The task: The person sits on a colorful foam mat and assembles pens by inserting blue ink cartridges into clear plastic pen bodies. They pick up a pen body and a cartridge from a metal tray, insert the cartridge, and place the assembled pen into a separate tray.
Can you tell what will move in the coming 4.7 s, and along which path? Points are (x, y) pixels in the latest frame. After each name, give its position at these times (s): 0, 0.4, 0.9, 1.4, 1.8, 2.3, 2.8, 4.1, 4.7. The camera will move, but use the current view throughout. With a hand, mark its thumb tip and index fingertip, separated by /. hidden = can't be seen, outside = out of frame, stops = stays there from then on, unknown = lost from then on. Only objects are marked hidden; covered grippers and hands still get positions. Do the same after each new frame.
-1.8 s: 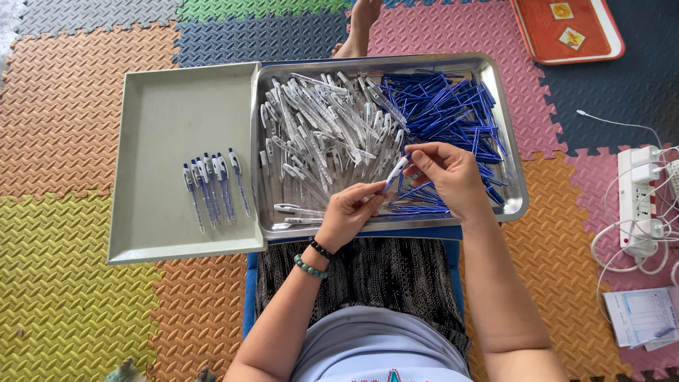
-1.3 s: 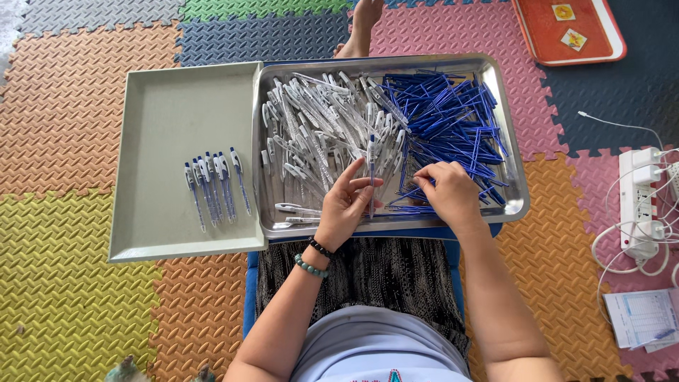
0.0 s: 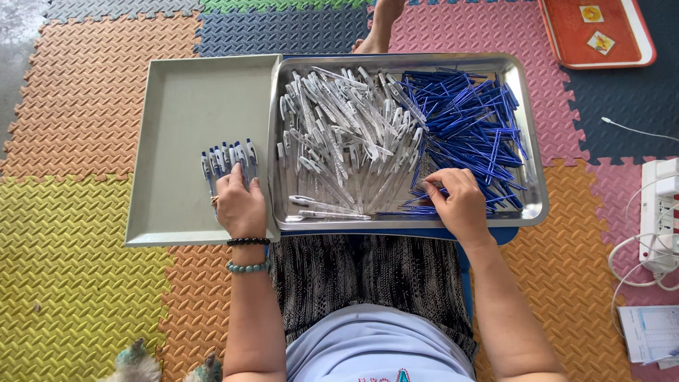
clear pen body with white clip: hidden hidden (374, 178) (406, 183) (408, 181) (411, 174) (411, 182) (401, 175) (396, 168)
left hand: (254, 181)/(239, 166) (344, 189)/(346, 184) (383, 198)/(375, 191) (403, 199)/(403, 188) (415, 185)/(412, 173) (411, 190)/(411, 170) (411, 196)/(412, 179) (403, 191)/(401, 171) (400, 188)/(395, 168)
right hand: (425, 182)/(426, 182) (433, 178)/(430, 173) (449, 171)/(450, 167) (440, 176)/(444, 174) (419, 183)/(425, 179) (456, 152)/(465, 148) (444, 155)/(450, 149) (441, 168)/(436, 167) (427, 181)/(426, 171)

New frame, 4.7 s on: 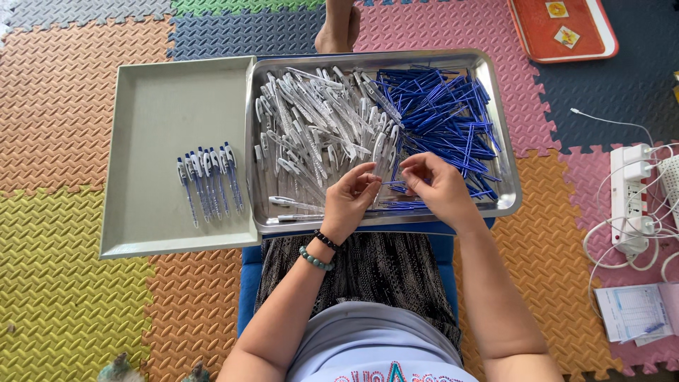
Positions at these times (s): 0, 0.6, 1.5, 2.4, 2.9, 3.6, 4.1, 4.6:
clear pen body with white clip: (373, 164) (386, 177) (387, 178) (356, 169) (364, 171) (385, 183) stops
thin blue ink cartridge: (406, 175) (442, 131) (398, 166) hidden hidden hidden hidden hidden
blue pen plunger: hidden hidden hidden hidden (457, 183) (427, 153) (420, 158) (427, 164)
left hand: (378, 184)/(373, 164) (386, 192)/(385, 172) (387, 193)/(386, 174) (355, 175)/(354, 153) (365, 178)/(362, 158) (384, 189)/(388, 176) (382, 187)/(387, 175) (383, 189)/(393, 179)
right hand: (403, 176)/(403, 166) (462, 116)/(470, 101) (414, 144)/(413, 143) (425, 178)/(425, 178) (451, 186)/(453, 181) (432, 149)/(440, 134) (426, 160)/(424, 147) (434, 165)/(428, 154)

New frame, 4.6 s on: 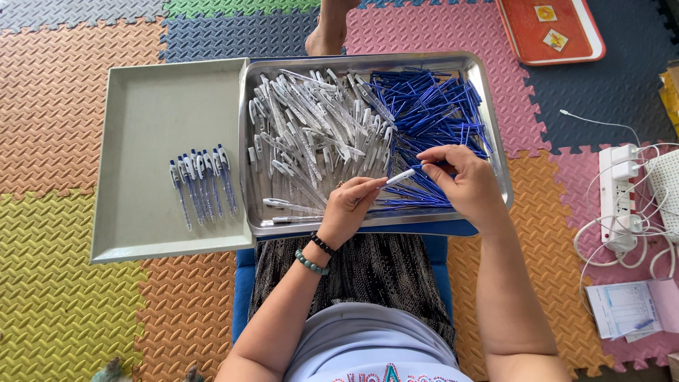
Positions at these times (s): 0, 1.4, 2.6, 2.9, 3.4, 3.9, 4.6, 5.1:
blue pen plunger: (421, 164) (414, 150) (412, 150) (411, 151) (393, 149) (388, 149) (400, 156) (402, 157)
left hand: (377, 190)/(387, 180) (378, 189)/(383, 176) (378, 190)/(383, 177) (378, 188)/(383, 176) (378, 189)/(380, 176) stops
right hand: (428, 166)/(422, 154) (410, 148)/(422, 137) (407, 149)/(413, 138) (407, 148)/(412, 135) (393, 149)/(396, 134) (386, 148)/(387, 134) (404, 152)/(399, 153) (406, 153)/(401, 156)

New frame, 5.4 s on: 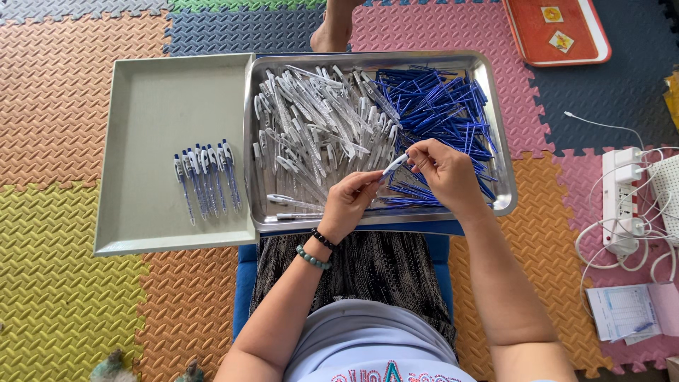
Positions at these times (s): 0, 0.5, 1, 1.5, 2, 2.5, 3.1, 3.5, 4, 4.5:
clear pen body with white clip: (381, 176) (370, 170) (206, 158) (212, 179) hidden hidden hidden hidden hidden hidden
clear pen body with white clip: (300, 204) (300, 204) (300, 204) (300, 204) (301, 205) (310, 161) (382, 188) (384, 188) (380, 191) (368, 185)
blue pen plunger: (407, 155) (385, 135) (200, 125) hidden hidden hidden hidden hidden hidden hidden
left hand: (376, 183)/(380, 172) (369, 178)/(370, 163) (207, 169)/(199, 158) (233, 168)/(230, 160) (275, 207)/(277, 197) (292, 152)/(293, 130) (383, 187)/(385, 172) (381, 187)/(389, 175) (378, 183)/(389, 172) (370, 179)/(374, 162)
right hand: (412, 151)/(407, 152) (421, 174)/(422, 174) (412, 175)/(413, 174) (409, 176)/(411, 175) (416, 170)/(417, 170) (425, 165)/(422, 154) (406, 166)/(410, 153) (403, 160)/(408, 155) (398, 165)/(398, 165) (416, 177)/(417, 177)

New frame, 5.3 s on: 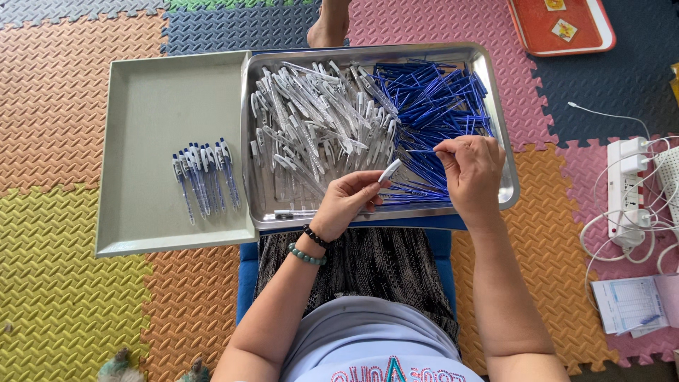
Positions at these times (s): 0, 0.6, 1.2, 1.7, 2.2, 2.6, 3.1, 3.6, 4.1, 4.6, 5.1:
clear pen body with white clip: (376, 186) (378, 188) (380, 193) (378, 188) (365, 177) (367, 177) (375, 185) stops
thin blue ink cartridge: (435, 152) (425, 161) (405, 174) hidden hidden hidden hidden hidden hidden hidden hidden
blue pen plunger: hidden hidden hidden hidden hidden (432, 161) (420, 151) (412, 151) (410, 149) (406, 152) (400, 155)
left hand: (379, 186)/(383, 172) (381, 188)/(385, 173) (384, 194)/(388, 181) (382, 190)/(386, 177) (366, 174)/(369, 158) (369, 175)/(371, 159) (379, 184)/(382, 170) stops
right hand: (439, 149)/(438, 150) (430, 157)/(431, 157) (409, 165)/(408, 165) (427, 151)/(421, 135) (434, 164)/(433, 161) (430, 160)/(430, 159) (433, 138)/(434, 131) (423, 136)/(431, 133) (411, 141)/(420, 133) (407, 145)/(416, 139) (404, 145)/(408, 144)

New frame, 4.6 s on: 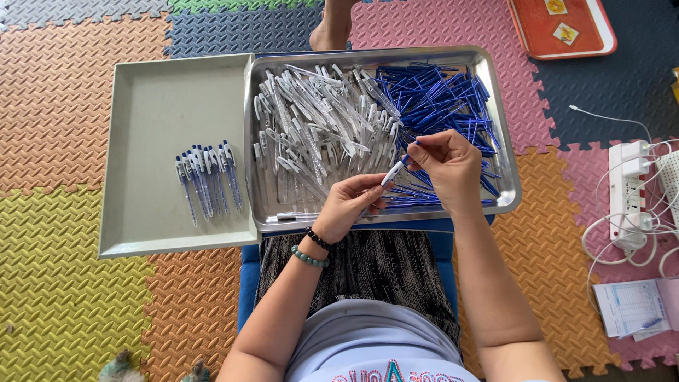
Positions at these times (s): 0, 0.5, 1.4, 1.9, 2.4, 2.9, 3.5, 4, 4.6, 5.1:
clear pen body with white clip: (379, 188) (379, 186) (377, 187) (379, 188) (379, 187) (380, 188) (380, 189) (381, 189) (373, 186) (213, 172)
blue pen plunger: (408, 154) (402, 157) (399, 157) hidden hidden hidden hidden hidden (391, 150) hidden
left hand: (383, 189)/(387, 175) (382, 188)/(385, 174) (379, 187)/(383, 175) (381, 189)/(385, 176) (381, 188)/(386, 177) (382, 189)/(387, 177) (383, 193)/(385, 180) (382, 197)/(386, 178) (376, 190)/(378, 168) (218, 174)/(209, 162)
right hand: (409, 147)/(419, 141) (407, 147)/(411, 146) (399, 154)/(398, 154) (398, 156)/(399, 158) (401, 153)/(401, 157) (402, 156)/(397, 156) (400, 160)/(401, 165) (404, 157)/(402, 158) (421, 148)/(420, 147) (425, 173)/(425, 171)

